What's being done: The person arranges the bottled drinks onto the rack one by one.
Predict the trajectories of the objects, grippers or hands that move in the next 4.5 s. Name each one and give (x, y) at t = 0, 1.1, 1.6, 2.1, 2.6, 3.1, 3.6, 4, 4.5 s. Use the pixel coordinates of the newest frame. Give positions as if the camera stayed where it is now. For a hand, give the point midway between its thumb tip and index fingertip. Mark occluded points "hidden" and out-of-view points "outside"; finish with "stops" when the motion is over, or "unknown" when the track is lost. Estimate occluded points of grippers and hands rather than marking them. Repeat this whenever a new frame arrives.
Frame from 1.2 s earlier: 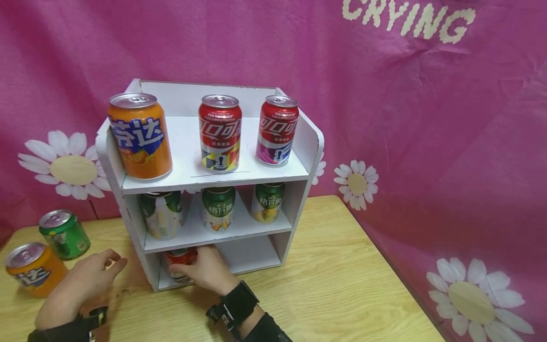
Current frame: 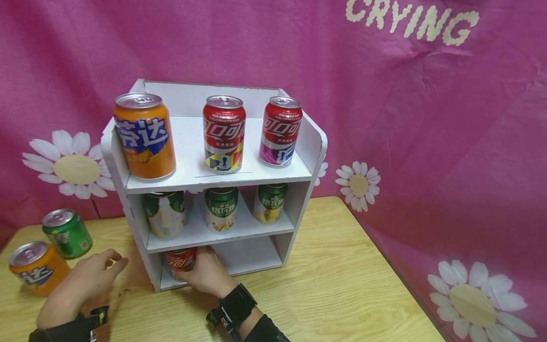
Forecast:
orange Fanta can: (40, 269) (40, 269) (40, 269) (40, 269) (40, 269) (43, 265) (38, 263) (38, 265) (29, 258)
left hand: (138, 255) (137, 256) (133, 251) (111, 240) (69, 239) (55, 246) (51, 247) (50, 249) (42, 238)
right hand: (189, 249) (187, 249) (185, 249) (191, 250) (236, 265) (249, 275) (250, 279) stops

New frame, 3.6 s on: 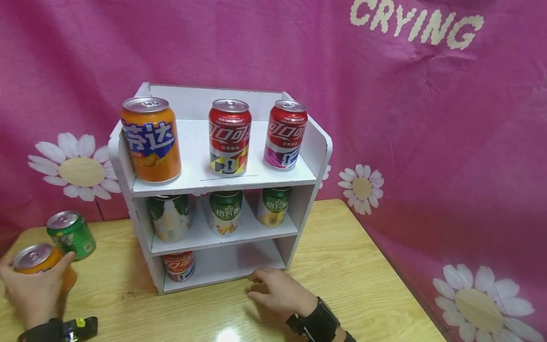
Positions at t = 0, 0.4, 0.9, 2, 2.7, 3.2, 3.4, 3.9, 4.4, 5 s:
orange Fanta can: (44, 266) (44, 267) (36, 261) (95, 269) (211, 293) (241, 289) (239, 284) (233, 269) (227, 262) (225, 261)
left hand: (55, 249) (55, 251) (47, 240) (131, 242) (229, 270) (251, 276) (249, 269) (243, 255) (236, 243) (231, 247)
right hand: (253, 283) (254, 284) (253, 285) (256, 283) (268, 276) (272, 271) (272, 269) (272, 269) (273, 270) (275, 274)

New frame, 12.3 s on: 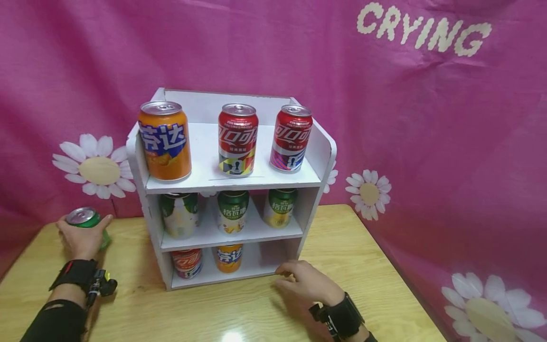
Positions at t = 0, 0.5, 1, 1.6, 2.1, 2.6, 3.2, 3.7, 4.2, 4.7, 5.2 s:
green Sprite can: (87, 229) (87, 228) (93, 235) (107, 257) (126, 273) (189, 299) (249, 286) (265, 271) (268, 265) (269, 259) (273, 254)
left hand: (98, 213) (97, 212) (104, 219) (118, 238) (144, 250) (209, 278) (265, 271) (278, 258) (280, 252) (277, 243) (277, 234)
right hand: (279, 275) (281, 273) (280, 273) (279, 274) (281, 275) (293, 273) (302, 266) (307, 262) stops

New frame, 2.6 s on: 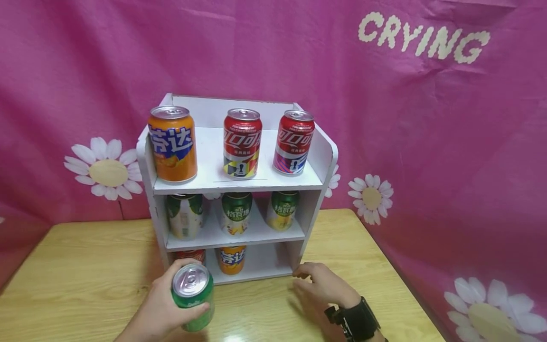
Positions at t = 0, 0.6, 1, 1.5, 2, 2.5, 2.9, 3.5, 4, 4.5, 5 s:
green Sprite can: (194, 296) (252, 286) (268, 272) (270, 266) (272, 260) (276, 256) stops
left hand: (213, 277) (267, 272) (281, 260) (282, 254) (280, 246) (280, 237) (276, 246) stops
right hand: (295, 275) (304, 268) (309, 265) stops

